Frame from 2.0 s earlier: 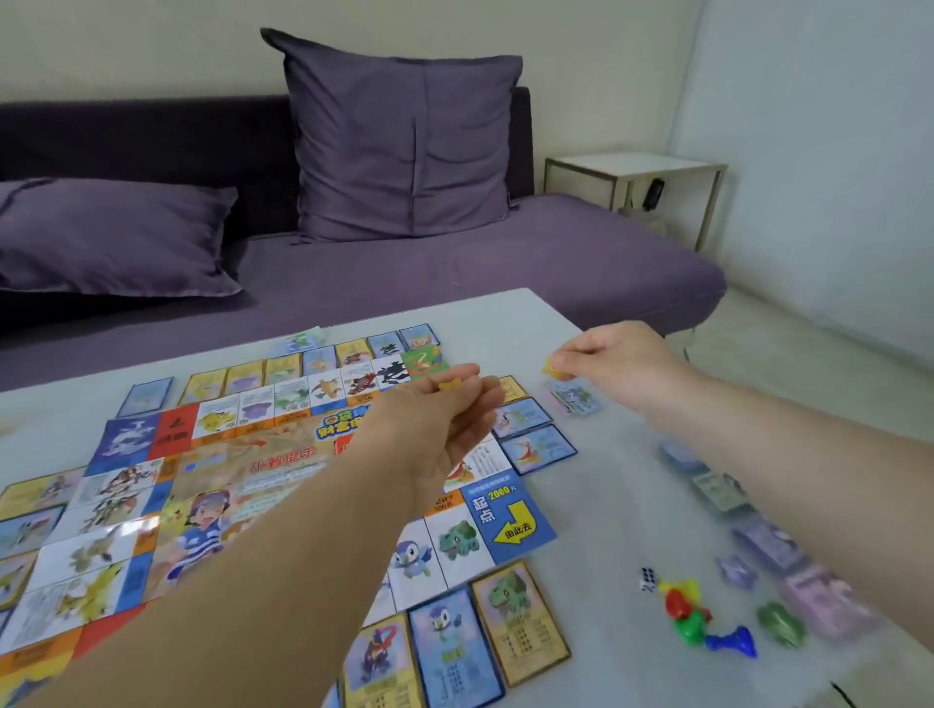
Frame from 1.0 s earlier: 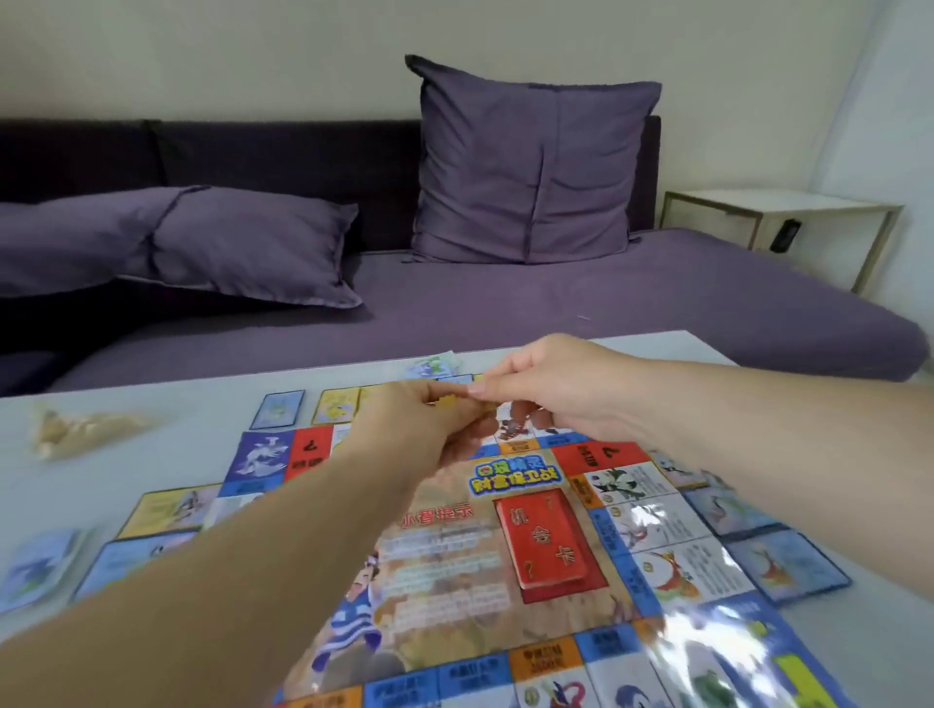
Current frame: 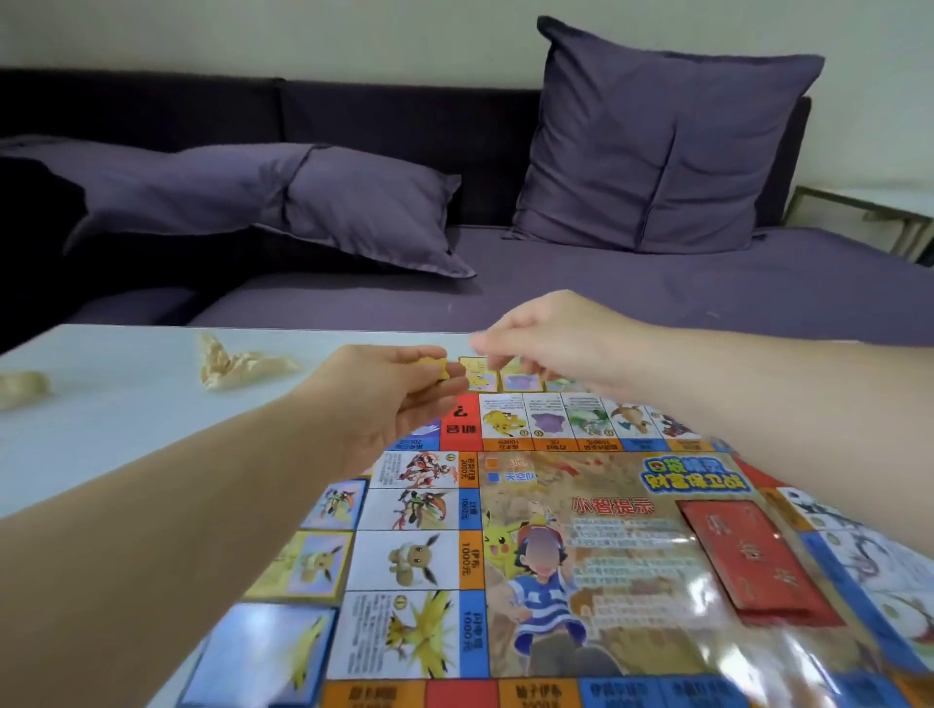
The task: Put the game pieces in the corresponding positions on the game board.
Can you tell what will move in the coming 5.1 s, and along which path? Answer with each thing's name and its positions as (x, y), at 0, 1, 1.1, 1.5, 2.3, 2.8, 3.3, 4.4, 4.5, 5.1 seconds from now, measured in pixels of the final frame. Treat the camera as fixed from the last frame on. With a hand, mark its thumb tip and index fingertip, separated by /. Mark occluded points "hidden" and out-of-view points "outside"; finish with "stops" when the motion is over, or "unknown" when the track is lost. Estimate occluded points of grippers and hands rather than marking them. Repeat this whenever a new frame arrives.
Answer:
stack of yellow star tokens: (435, 368) outside outside hidden hidden outside outside stops
left hand: (437, 368)/(452, 359) outside/(39, 471) outside/(40, 503) unknown
right hand: (465, 338)/(478, 361) (140, 444)/(163, 438) (17, 515)/(34, 475) unknown

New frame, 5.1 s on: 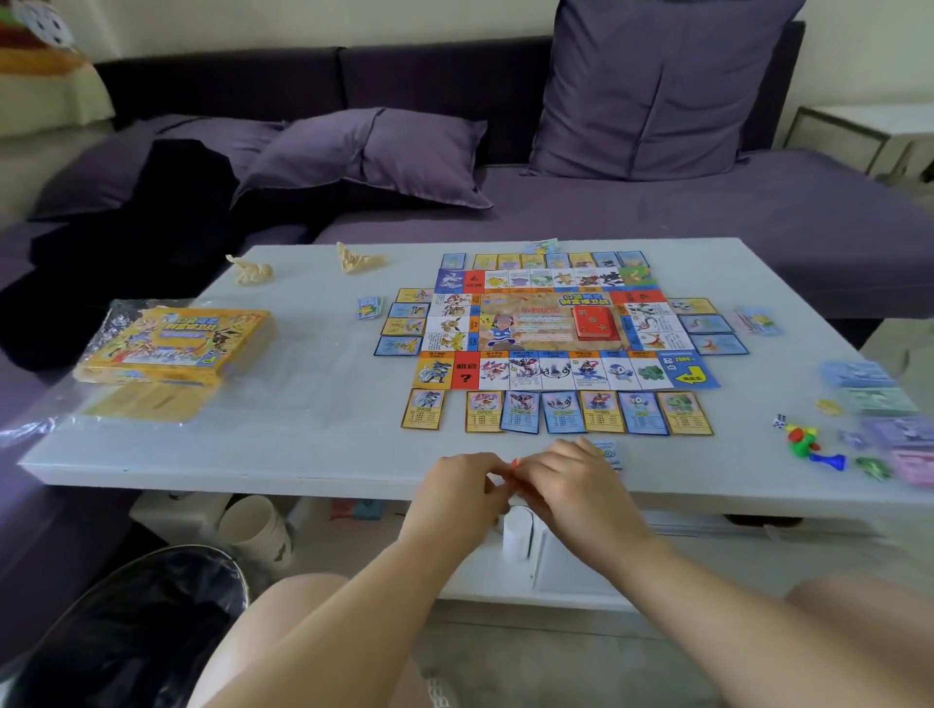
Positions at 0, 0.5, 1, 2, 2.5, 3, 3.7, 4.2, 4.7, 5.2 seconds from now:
yellow star token: (592, 453) (592, 453) (580, 440) (557, 414) hidden hidden hidden (593, 451) hidden hidden
stack of orange star tokens: (514, 466) hidden hidden hidden hidden (544, 462) (567, 457) (539, 428) (543, 432) hidden
orange star token: hidden hidden hidden hidden hidden hidden hidden (601, 432) (592, 456) (592, 456)
left hand: (517, 472)/(519, 470) (513, 473)/(516, 464) (514, 453)/(505, 444) (553, 466)/(527, 410) (528, 418)/(560, 421) (538, 439)/(582, 443) (573, 454)/(600, 452) (537, 423)/(547, 419) (542, 425)/(552, 425) (644, 374)/(658, 375)
right hand: (513, 487)/(520, 485) (516, 488)/(516, 488) (524, 452)/(521, 457) (553, 412)/(553, 408) (538, 417)/(537, 414) (537, 467)/(530, 439) (570, 451)/(571, 461) (595, 430)/(594, 437) (591, 424)/(589, 424) (641, 377)/(645, 378)

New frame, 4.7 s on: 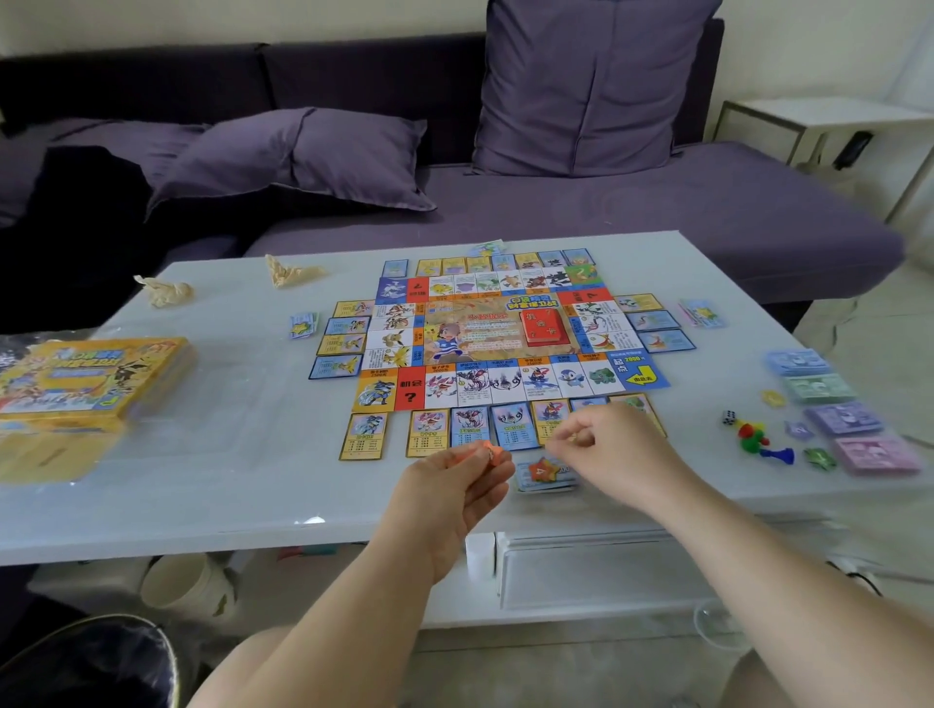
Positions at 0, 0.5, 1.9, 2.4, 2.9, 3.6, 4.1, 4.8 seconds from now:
stack of orange star tokens: (492, 454) hidden hidden hidden hidden hidden hidden (349, 309)
orange star token: hidden hidden (565, 266) (493, 240) hidden hidden hidden (490, 247)
left hand: (489, 447)/(501, 447) (592, 384)/(607, 384) (564, 275)/(575, 280) (432, 240)/(439, 244) (423, 243)/(433, 247) (421, 241)/(430, 244) (421, 241)/(430, 244) (340, 291)/(364, 281)
right hand: (543, 440)/(541, 439) (590, 386)/(593, 388) (560, 270)/(560, 271) (486, 237)/(492, 237) (469, 247)/(478, 234) (476, 250)/(480, 240) (475, 245)/(478, 242) (330, 291)/(330, 286)

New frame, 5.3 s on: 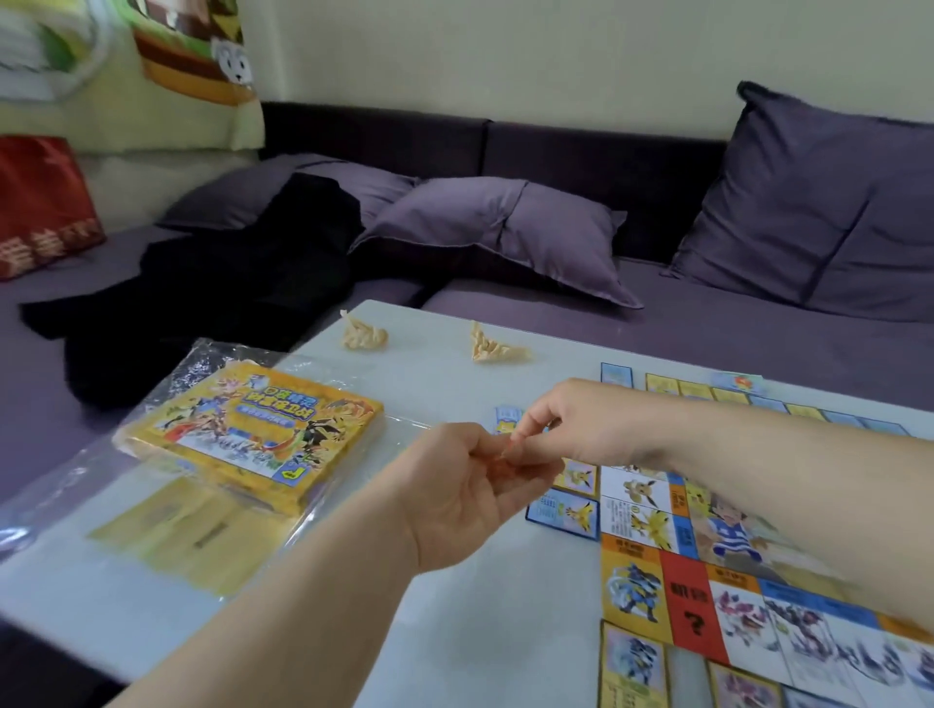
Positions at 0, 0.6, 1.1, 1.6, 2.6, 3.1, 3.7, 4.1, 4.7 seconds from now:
stack of orange star tokens: (538, 437) (443, 433) (453, 432) (713, 539) outside outside stops
orange star token: hidden (515, 401) (512, 423) stops
left hand: (511, 452)/(555, 450) (447, 426)/(467, 400) (458, 433)/(482, 398) (803, 487)/(847, 424) outside outside outside outside outside
right hand: (489, 450)/(502, 460) (502, 394)/(513, 410) (531, 383)/(525, 383) (779, 501)/(769, 508) outside outside outside outside outside

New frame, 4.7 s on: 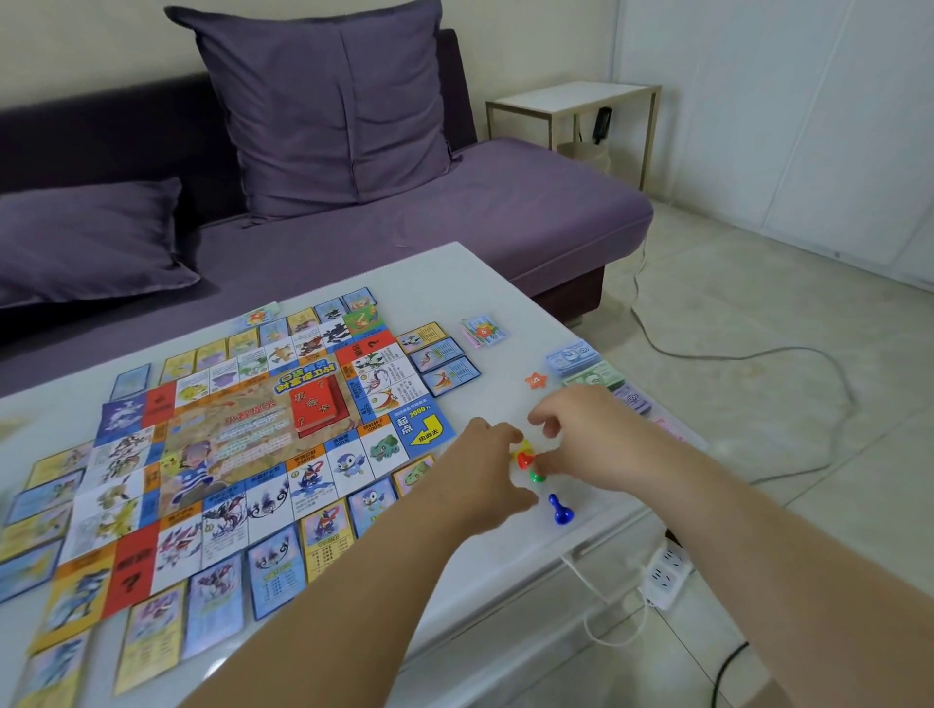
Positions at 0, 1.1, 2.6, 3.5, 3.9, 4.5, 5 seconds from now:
blue pawn: (560, 509) hidden (413, 409) stops
green pawn: (536, 476) (531, 457) (343, 447) hidden hidden (429, 407) hidden
red pawn: (525, 460) (520, 445) (325, 496) hidden hidden (351, 449) (370, 448)
yellow pawn: (522, 447) hidden (337, 478) hidden hidden (339, 440) (352, 442)
left hand: (540, 488)/(527, 419) (518, 458)/(516, 465) (343, 443)/(359, 447) (393, 392)/(393, 397) (429, 387)/(414, 395) (339, 403)/(367, 402) (367, 419)/(386, 418)
right hand: (527, 459)/(523, 411) (526, 469)/(533, 462) (409, 420)/(397, 395) (425, 392)/(409, 378) (416, 414)/(409, 390) (426, 410)/(422, 396) (375, 444)/(353, 427)

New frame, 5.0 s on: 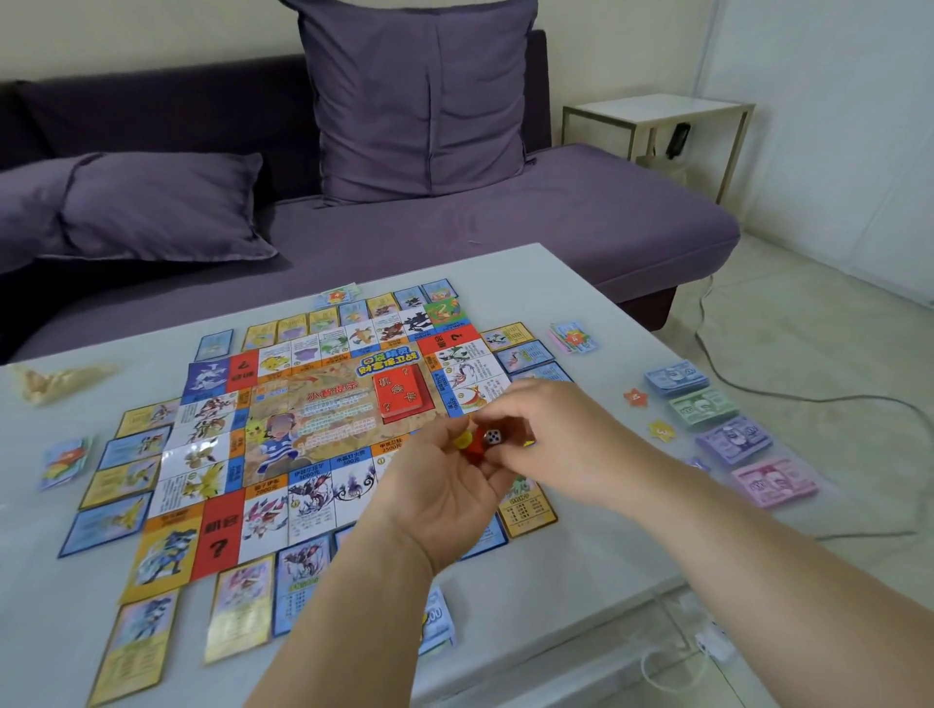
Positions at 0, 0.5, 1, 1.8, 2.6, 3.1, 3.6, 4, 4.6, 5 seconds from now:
red pawn: (476, 447) (477, 402) (486, 423) (529, 436) (529, 436) (529, 436) (529, 436) hidden hidden hidden
yellow pawn: (463, 438) (462, 442) (444, 427) (521, 418) (525, 427) (523, 428) (521, 430) hidden hidden hidden
small white die: (493, 436) hidden hidden hidden hidden (485, 436) (492, 396) hidden hidden hidden
left hand: (477, 415)/(502, 417) (453, 417)/(496, 422) (425, 397)/(473, 421) (454, 406)/(482, 394) (513, 446)/(524, 419) (486, 440)/(518, 401) (434, 391)/(449, 384) (389, 390)/(407, 374) (177, 509)/(211, 462) outside
right hand: (484, 443)/(459, 422) (479, 392)/(480, 391) (480, 429)/(477, 426) (525, 400)/(526, 412) (511, 437)/(520, 428) (498, 408)/(470, 402) (491, 388)/(475, 382) (504, 407)/(486, 416) (196, 444)/(192, 453) outside

